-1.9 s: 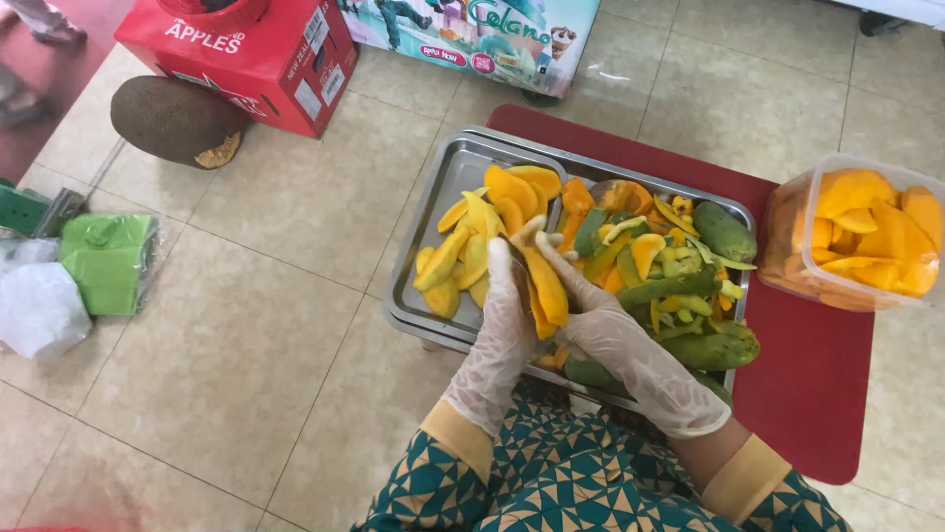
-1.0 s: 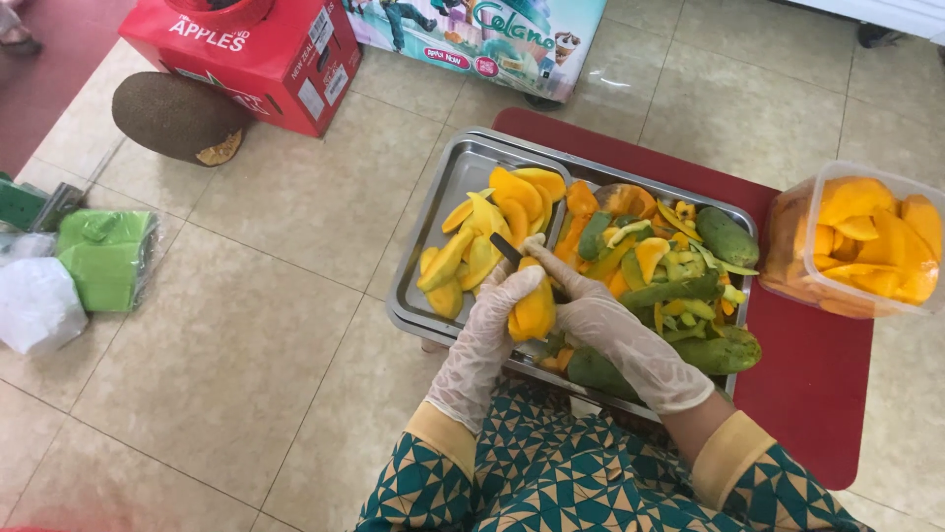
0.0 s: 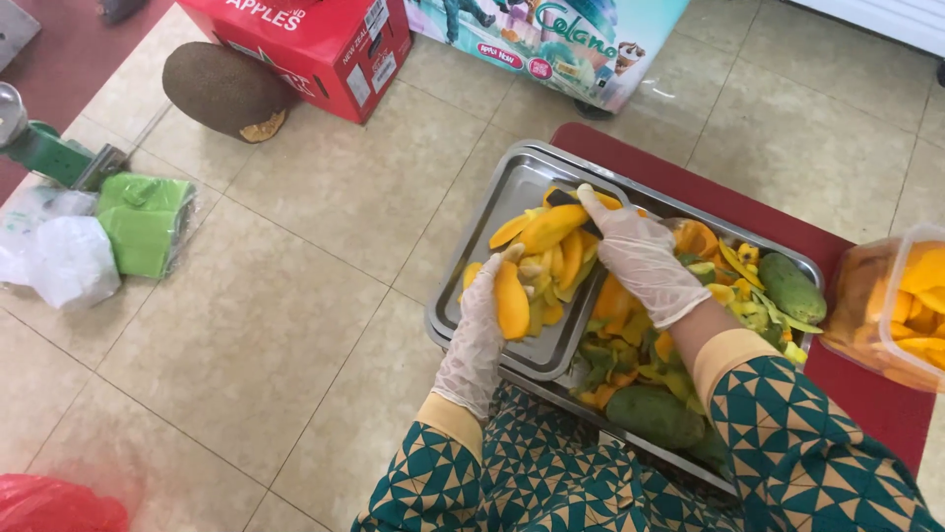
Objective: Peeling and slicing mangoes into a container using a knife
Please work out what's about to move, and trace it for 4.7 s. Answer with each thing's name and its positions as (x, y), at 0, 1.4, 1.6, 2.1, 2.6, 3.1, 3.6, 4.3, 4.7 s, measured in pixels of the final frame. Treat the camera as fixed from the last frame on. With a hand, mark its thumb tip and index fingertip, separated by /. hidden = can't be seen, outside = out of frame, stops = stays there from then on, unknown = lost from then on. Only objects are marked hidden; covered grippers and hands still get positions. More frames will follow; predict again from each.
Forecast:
dark-bladed knife: (573, 205) (578, 334) (575, 332) (583, 334) (584, 337) (586, 341) (587, 335) (586, 350) (589, 341)
peeled orange mango: (511, 300) (544, 270) (545, 268) (554, 273) (547, 272) (550, 281) (547, 272) (551, 291) (566, 300)
left hand: (498, 253)/(517, 244) (517, 221)/(546, 221) (522, 214)/(550, 217) (524, 213)/(568, 236) (523, 218)/(552, 211) (537, 233)/(574, 230) (526, 228)/(550, 245) (560, 235)/(569, 219) (571, 228)/(572, 240)
right hand: (611, 236)/(578, 191) (593, 360)/(592, 303) (586, 361)/(587, 302) (591, 372)/(588, 303) (582, 367)/(587, 305) (582, 371)/(589, 306) (580, 368)/(591, 295) (582, 381)/(589, 300) (586, 380)/(583, 303)

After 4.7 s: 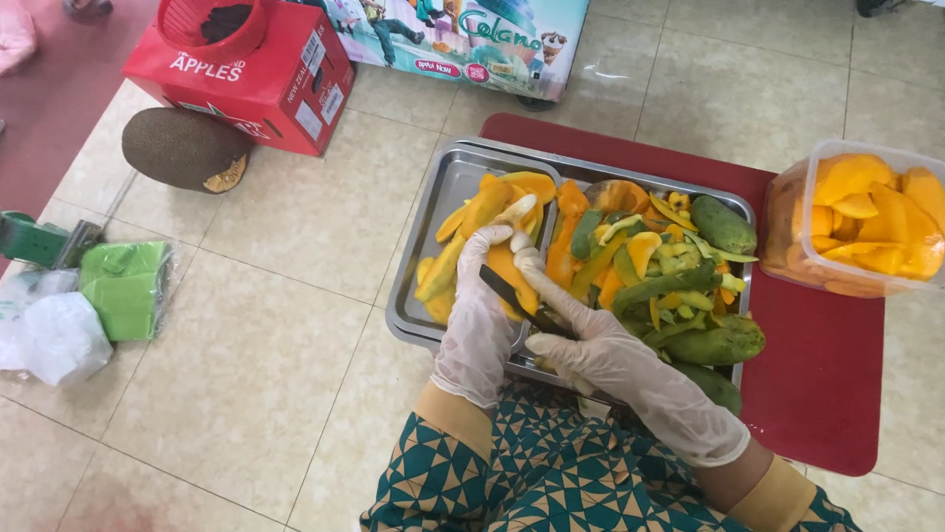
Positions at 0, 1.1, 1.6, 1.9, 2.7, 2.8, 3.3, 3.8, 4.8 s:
dark-bladed knife: (534, 313) (571, 295) (581, 290) (567, 280) (509, 260) (501, 256) (485, 239) (525, 206) (530, 297)
peeled orange mango: (511, 279) (537, 280) (548, 270) (536, 271) (492, 278) (486, 275) (483, 272) (483, 271) (502, 262)
left hand: (503, 211)/(506, 222) (554, 287)/(540, 242) (561, 278)/(546, 250) (544, 288)/(534, 261) (469, 341)/(467, 313) (459, 343)/(458, 314) (472, 303)/(470, 275) (480, 294)/(479, 265) (500, 287)/(482, 262)
right hand: (535, 351)/(525, 279) (561, 322)/(561, 259) (552, 308)/(562, 236) (546, 303)/(545, 232) (490, 282)/(490, 224) (483, 277)/(483, 220) (479, 266)/(481, 223) (560, 230)/(532, 181) (526, 323)/(528, 259)

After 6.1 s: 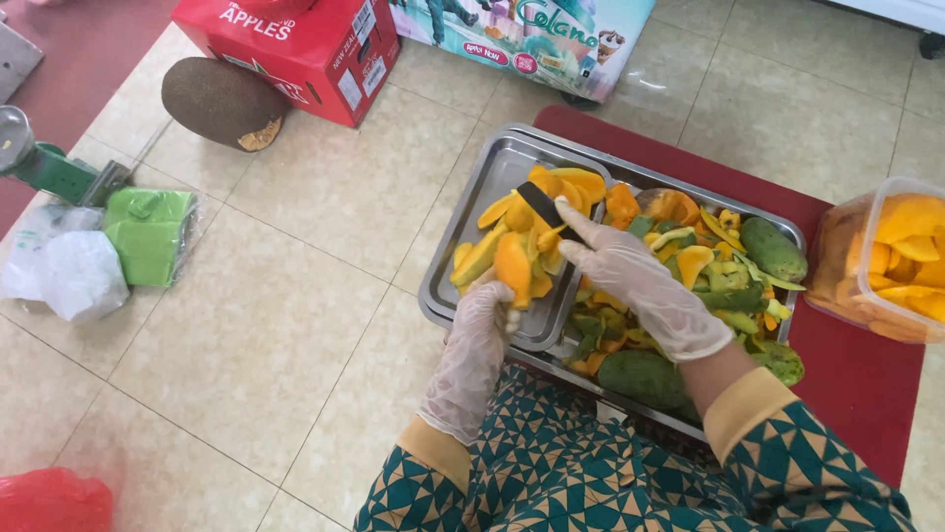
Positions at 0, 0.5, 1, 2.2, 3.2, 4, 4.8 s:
dark-bladed knife: (552, 216) (551, 225) (775, 237) (825, 393) (674, 357) (700, 324) (681, 345)
peeled orange mango: (512, 267) (488, 273) (629, 272) (755, 298) stops
green mango: (642, 378) (642, 378) (642, 378) (638, 374) (626, 312) (650, 317) (658, 277)
left hand: (512, 295)/(506, 268) (491, 297)/(479, 269) (599, 314)/(610, 255) (616, 390)/(630, 335) (630, 346)/(628, 267) (644, 365)/(660, 271) (632, 236)/(652, 242)
right hand: (559, 246)/(557, 206) (560, 258)/(549, 244) (769, 266)/(779, 204) (807, 393)/(818, 346) (690, 398)/(689, 323) (702, 331)/(685, 289) (680, 383)/(711, 300)

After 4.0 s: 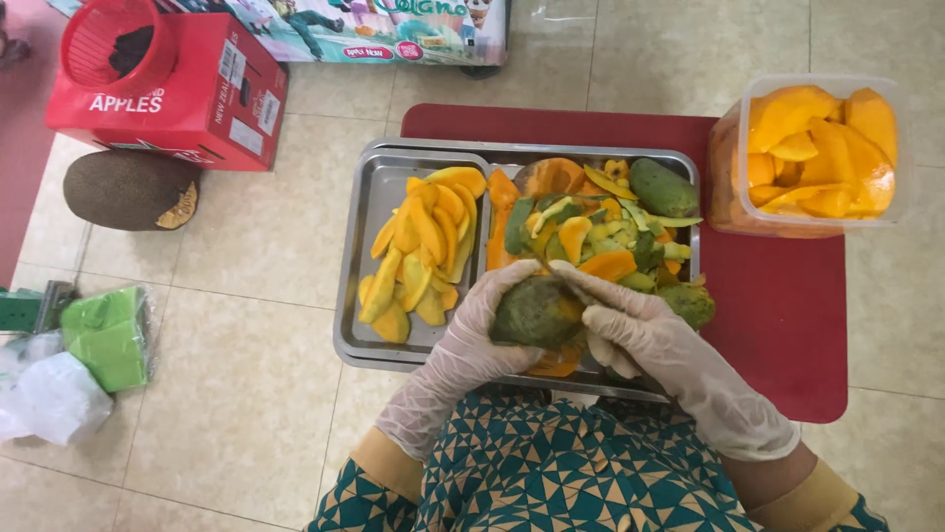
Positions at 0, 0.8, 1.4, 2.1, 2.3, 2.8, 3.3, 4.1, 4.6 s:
dark-bladed knife: (588, 303) (568, 334) (580, 322) (625, 303) (620, 312) (578, 332) (559, 315) (584, 314) (580, 295)
green mango: (536, 312) (529, 273) (518, 279) (538, 299) (535, 296) (527, 289) (526, 295) (531, 305) (532, 320)
left hand: (546, 359)/(533, 263) (487, 242)/(522, 235) (483, 234)/(494, 243) (516, 245)/(529, 259) (512, 253)/(523, 257) (505, 242)/(516, 249) (505, 251)/(509, 250) (515, 253)/(521, 250) (521, 268)/(528, 253)
right hand: (588, 311)/(568, 271) (572, 373)/(587, 278) (563, 338)/(575, 257) (641, 269)/(601, 305) (635, 281)/(587, 307) (584, 361)/(590, 286) (561, 347)/(568, 275) (570, 336)/(573, 265) (580, 316)/(571, 256)

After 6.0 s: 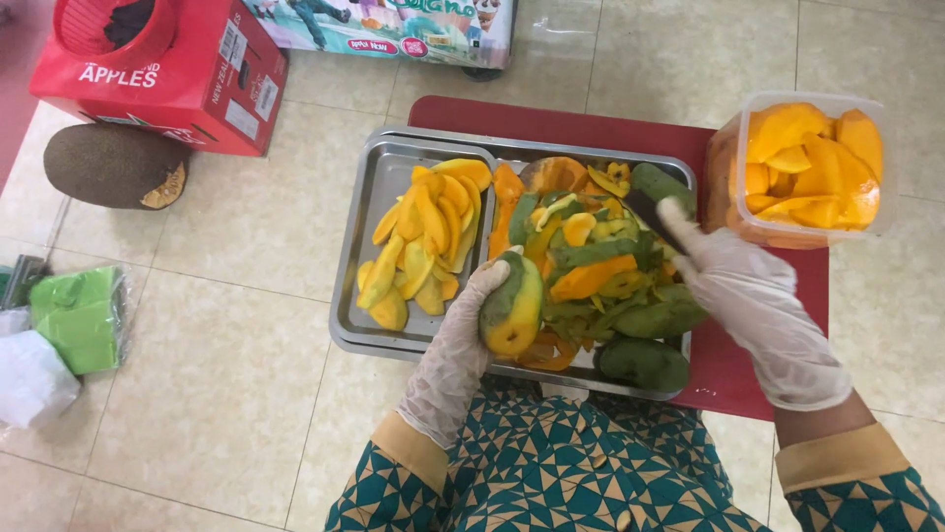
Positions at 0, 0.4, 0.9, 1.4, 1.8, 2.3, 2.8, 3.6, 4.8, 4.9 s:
dark-bladed knife: (657, 222) (573, 333) (563, 331) (554, 291) (561, 280) (569, 273) (599, 309) (668, 195) (545, 274) (546, 265)
green mango: (511, 304) (528, 291) (526, 293) (535, 309) (533, 315) (537, 321) (549, 338) (519, 285) (535, 301) (537, 301)
left hand: (500, 272)/(514, 254) (506, 256)/(523, 249) (502, 259)/(518, 254) (521, 260)/(525, 246) (514, 264)/(524, 246) (533, 279)/(546, 251) (539, 301)/(567, 268) (490, 251)/(517, 251) (511, 252)/(526, 258) (512, 252)/(531, 259)
right hand: (680, 258)/(672, 209) (594, 364)/(585, 283) (576, 368)/(577, 285) (556, 328)/(560, 259) (575, 314)/(565, 258) (582, 300)/(556, 252) (608, 287)/(583, 251) (665, 248)/(682, 178) (557, 315)/(551, 255) (563, 303)/(556, 251)

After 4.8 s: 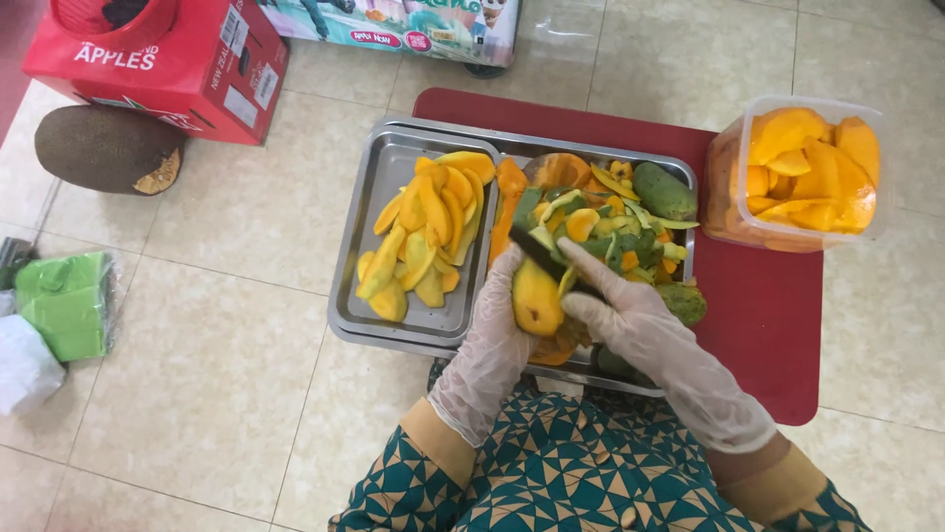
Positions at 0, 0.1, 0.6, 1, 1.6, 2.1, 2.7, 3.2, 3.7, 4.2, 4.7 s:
dark-bladed knife: (552, 263) (553, 255) (574, 263) (599, 284) (615, 198) (647, 194) (567, 317) (559, 294) (557, 275) (574, 280) (619, 261)
green mango: (539, 291) (541, 292) (544, 299) (548, 305) (525, 286) (528, 274) (533, 265) (533, 273) (536, 278) stops
left hand: (517, 242)/(532, 249) (518, 242)/(536, 249) (522, 264)/(537, 256) (534, 267)/(550, 257) (508, 242)/(534, 239) (500, 228)/(534, 232) (503, 215)/(526, 233) (506, 234)/(519, 240) (507, 241)/(521, 240) (506, 243)/(520, 234) (507, 241)/(530, 231)
right hand: (563, 304)/(558, 245) (570, 293)/(563, 242) (591, 278)/(571, 238) (603, 270)/(578, 236) (629, 251)/(625, 205) (652, 234)/(658, 168) (584, 353)/(583, 275) (560, 330)/(566, 257) (569, 312)/(562, 247) (574, 304)/(566, 247) (608, 266)/(594, 236)

